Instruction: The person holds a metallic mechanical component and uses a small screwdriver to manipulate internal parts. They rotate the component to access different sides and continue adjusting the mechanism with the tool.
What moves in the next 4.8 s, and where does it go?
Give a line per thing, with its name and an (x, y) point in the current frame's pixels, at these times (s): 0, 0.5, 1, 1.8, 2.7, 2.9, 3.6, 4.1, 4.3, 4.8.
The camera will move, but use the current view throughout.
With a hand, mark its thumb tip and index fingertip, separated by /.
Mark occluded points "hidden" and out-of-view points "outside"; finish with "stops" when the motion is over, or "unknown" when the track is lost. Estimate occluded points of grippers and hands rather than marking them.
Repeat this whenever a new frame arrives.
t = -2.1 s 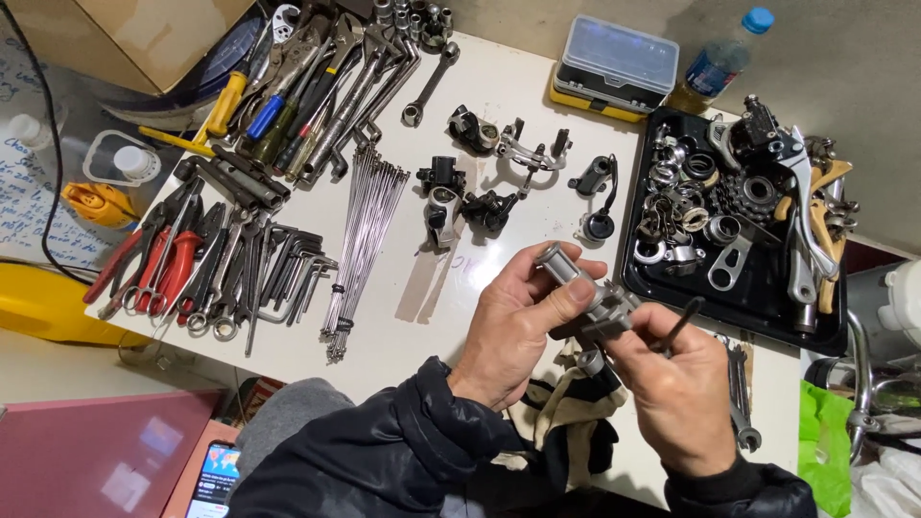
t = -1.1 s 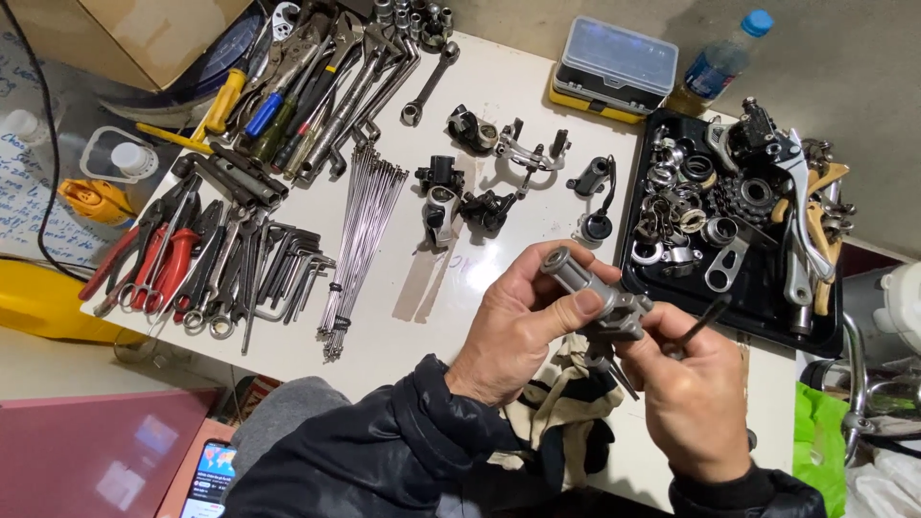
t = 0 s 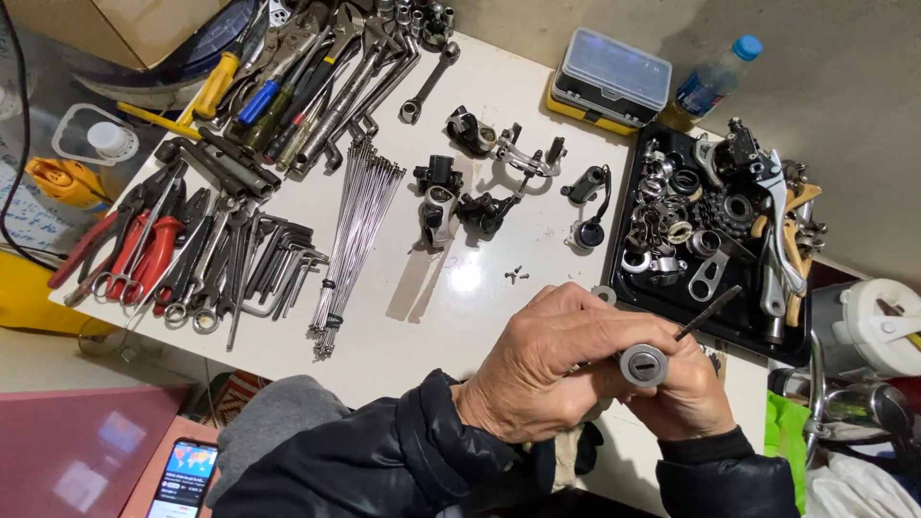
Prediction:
gray metal ignition lock housing: (642, 361) (622, 319) (597, 308) (600, 309) (591, 305) (596, 308) (595, 309) (597, 312) stops
small dark flat screwdriver: (705, 315) (705, 328) (678, 350) (691, 338) (670, 352) (694, 326) (685, 331) (688, 323) stops
left hand: (652, 362)/(668, 333) (638, 348)/(642, 306) (594, 287)/(591, 257) (593, 289)/(597, 264) (586, 279)/(583, 259) (591, 287)/(590, 264) (589, 287)/(588, 265) (592, 290)/(590, 267) (598, 297)/(597, 271) (598, 301)/(597, 274)
right hand: (624, 373)/(618, 341) (623, 342)/(622, 344) (606, 326)/(603, 338) (610, 334)/(610, 332) (607, 331)/(610, 325) (615, 332)/(615, 337) (606, 329)/(609, 341) (606, 334)/(614, 350) (610, 338)/(619, 351) (610, 343)/(622, 349)

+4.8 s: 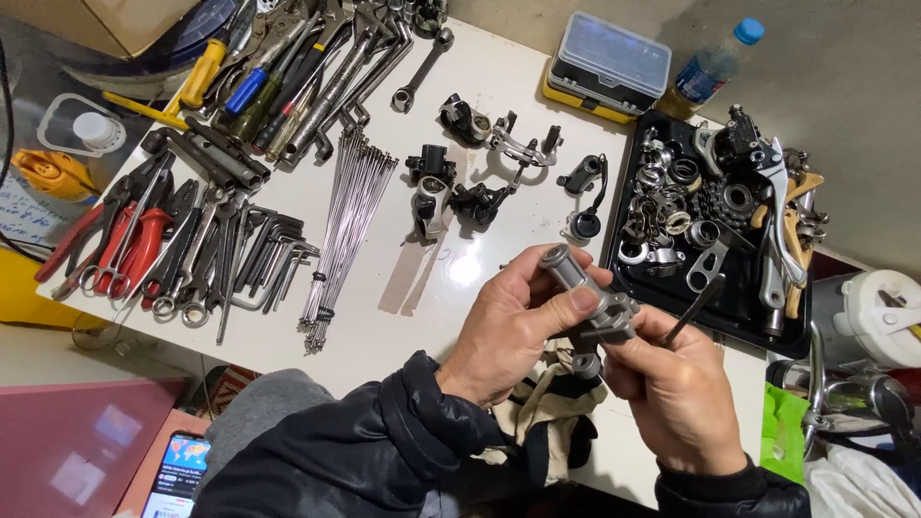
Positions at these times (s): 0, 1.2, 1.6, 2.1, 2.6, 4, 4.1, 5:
gray metal ignition lock housing: (596, 309) (564, 302) (565, 304) (567, 305) (571, 310) (575, 316) (575, 316) (584, 309)
small dark flat screwdriver: (691, 312) (712, 312) (710, 296) (712, 296) (731, 302) (647, 348) (622, 355) (641, 339)
small silver lock cam shaft: hidden (594, 301) (601, 305) (603, 305) (614, 301) (599, 313) (594, 318) hidden
left hand: (592, 293)/(592, 266) (531, 258)/(551, 274) (535, 260)/(554, 277) (539, 261)/(559, 278) (550, 265)/(571, 285) (560, 277)/(551, 269) (561, 276)/(553, 266) (570, 279)/(554, 265)
right hand: (606, 337)/(618, 343) (628, 314)/(617, 305) (636, 319)/(611, 312) (639, 319)/(613, 313) (649, 313)/(635, 308) (598, 323)/(610, 322) (592, 326)/(601, 330) (607, 326)/(605, 326)

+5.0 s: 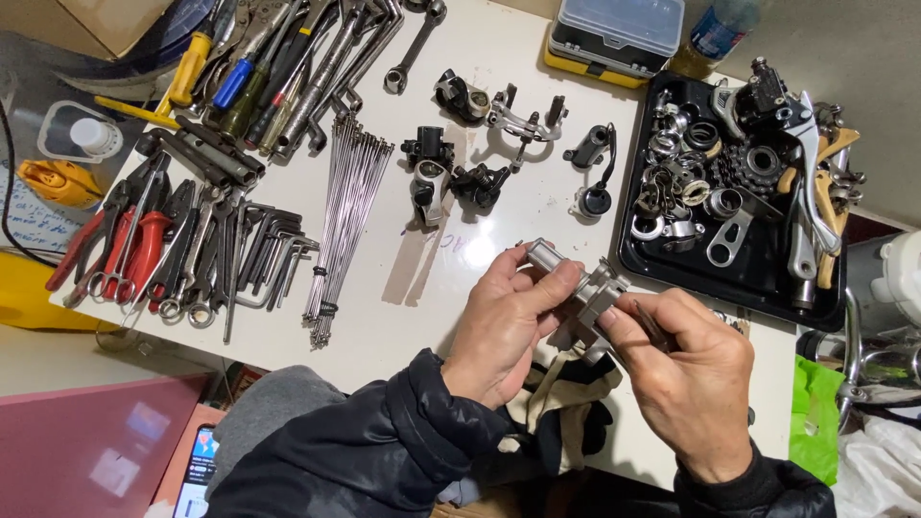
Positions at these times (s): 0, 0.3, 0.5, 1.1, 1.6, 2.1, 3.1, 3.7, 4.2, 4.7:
gray metal ignition lock housing: (589, 296) (592, 302) (589, 301) (589, 299) (592, 295) (576, 298) (583, 302) (592, 299) (592, 297) (608, 293)
small dark flat screwdriver: (651, 327) (667, 306) (660, 317) (668, 324) (686, 306) (693, 339) (661, 312) (670, 308) (664, 343) (702, 309)
left hand: (571, 267)/(556, 250) (583, 275)/(568, 253) (580, 273)/(569, 253) (577, 270)/(570, 259) (583, 274)/(572, 250) (562, 255)/(558, 258) (570, 265)/(559, 248) (573, 268)/(554, 238) (579, 269)/(558, 236) (623, 318)/(603, 271)
right hand: (613, 314)/(612, 314) (611, 330)/(615, 325) (612, 322)/(612, 326) (612, 324)/(614, 322) (616, 320)/(624, 317) (622, 311)/(630, 297) (605, 323)/(607, 323) (609, 324)/(613, 331) (609, 325)/(617, 337) (612, 328)/(612, 315)

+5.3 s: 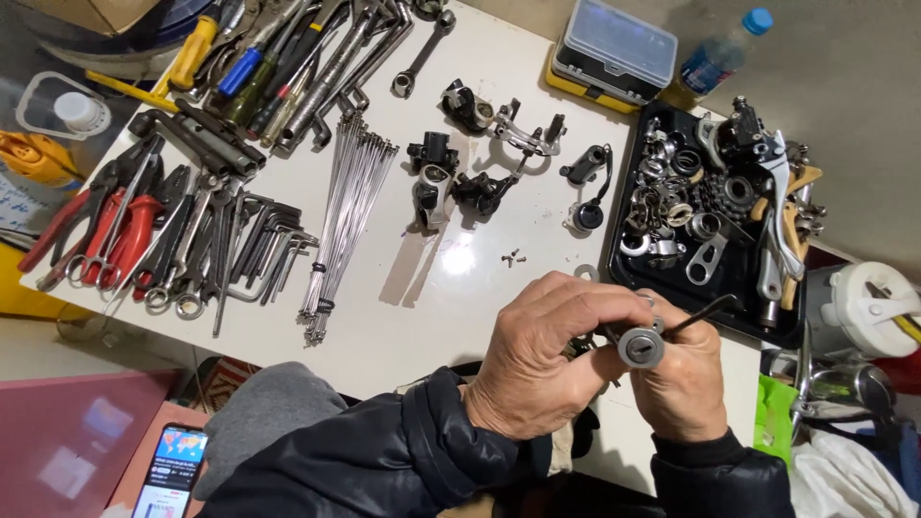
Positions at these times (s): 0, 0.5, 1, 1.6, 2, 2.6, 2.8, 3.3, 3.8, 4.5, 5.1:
gray metal ignition lock housing: (640, 344) (649, 356) (649, 349) (594, 295) (589, 292) (585, 298) (586, 298) (588, 299) stops
small dark flat screwdriver: (696, 317) (689, 313) (696, 310) (689, 328) (693, 326) (659, 338) (672, 327) (674, 324) (660, 330) (678, 329) (676, 324)
left hand: (647, 344)/(648, 317) (643, 347)/(653, 325) (647, 343)/(662, 316) (584, 270)/(558, 241) (573, 264)/(545, 228) (568, 265)/(547, 239) (571, 266)/(549, 239) (571, 264)/(552, 240) (572, 268)/(551, 239) (581, 270)/(556, 244) (579, 273)/(551, 248)
right hand: (614, 335)/(626, 330) (617, 341)/(619, 317) (618, 346)/(618, 313) (617, 316)/(618, 308) (605, 322)/(605, 308) (598, 322)/(596, 317) (607, 313)/(608, 316) (605, 316)/(605, 314) (602, 320)/(600, 325) (600, 331)/(603, 333) (600, 331)/(603, 333)

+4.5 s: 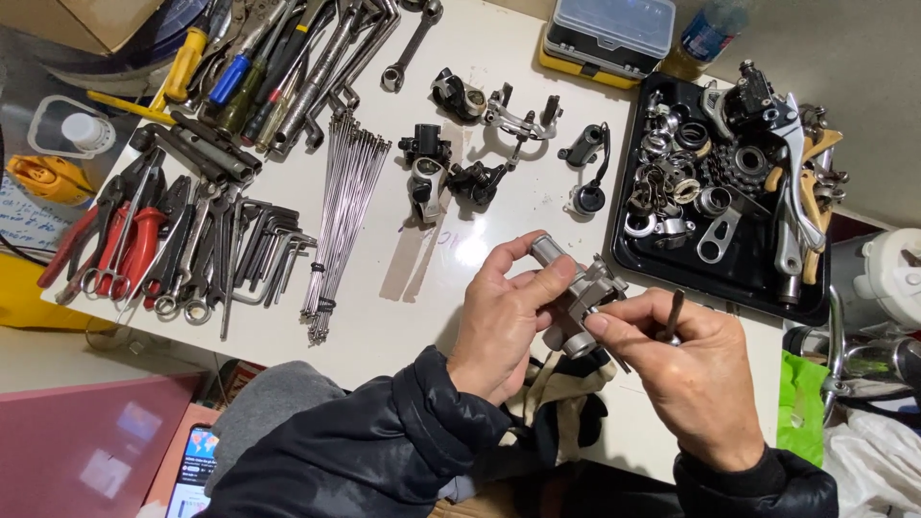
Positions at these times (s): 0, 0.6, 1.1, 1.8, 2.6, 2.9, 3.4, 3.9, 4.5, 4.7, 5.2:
small dark flat screwdriver: (673, 315) (672, 311) (668, 310) (670, 311) (650, 324) (647, 325) (636, 330) (644, 331) (668, 318) (684, 299) (662, 306)
left hand: (567, 260)/(546, 233) (566, 263)/(540, 238) (565, 263)/(539, 234) (567, 265)/(542, 231) (554, 252)/(528, 228) (563, 258)/(537, 232) (561, 259)/(536, 233) (563, 259)/(538, 231) (565, 258)/(544, 232) (563, 256)/(549, 235) (568, 265)/(556, 251)
right hand: (593, 321)/(597, 323) (593, 321)/(596, 323) (591, 319)/(596, 319) (596, 316)/(600, 320) (609, 311)/(610, 330) (611, 306)/(606, 333) (615, 311)/(603, 328) (598, 303)/(596, 317) (599, 319)/(597, 322) (594, 321)/(620, 266) (591, 330)/(598, 297)

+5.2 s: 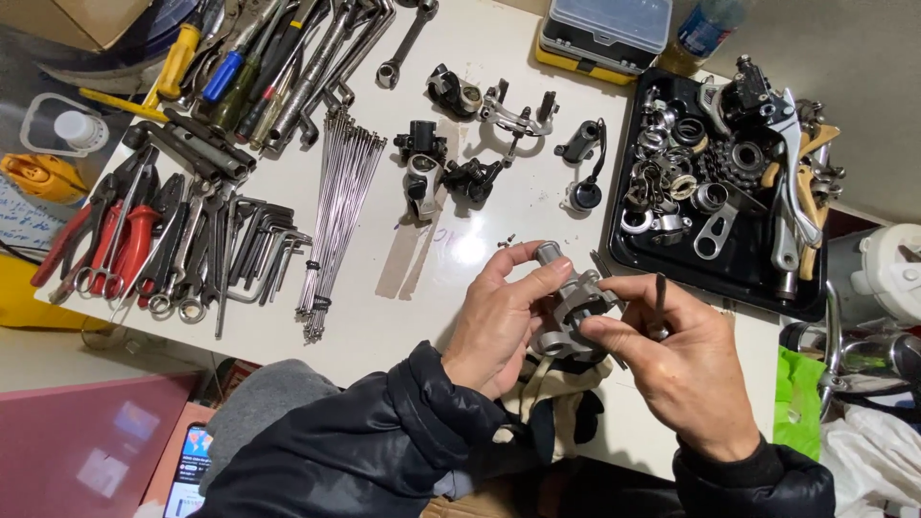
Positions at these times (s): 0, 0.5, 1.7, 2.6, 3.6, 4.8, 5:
gray metal ignition lock housing: (570, 304) (572, 309) (572, 323) stops
small dark flat screwdriver: (659, 302) (658, 309) (649, 294) (648, 295) (650, 304) (655, 305) (640, 302)
left hand: (565, 261)/(552, 247) (567, 264)/(557, 251) (561, 269)/(556, 274) (562, 274)/(555, 279) (568, 279)/(565, 274) stops
right hand: (588, 326)/(595, 293) (588, 332)/(597, 300) (587, 323)/(594, 297) (586, 326)/(591, 307) (584, 332)/(596, 317) (587, 337)/(597, 310) (577, 330)/(603, 327)

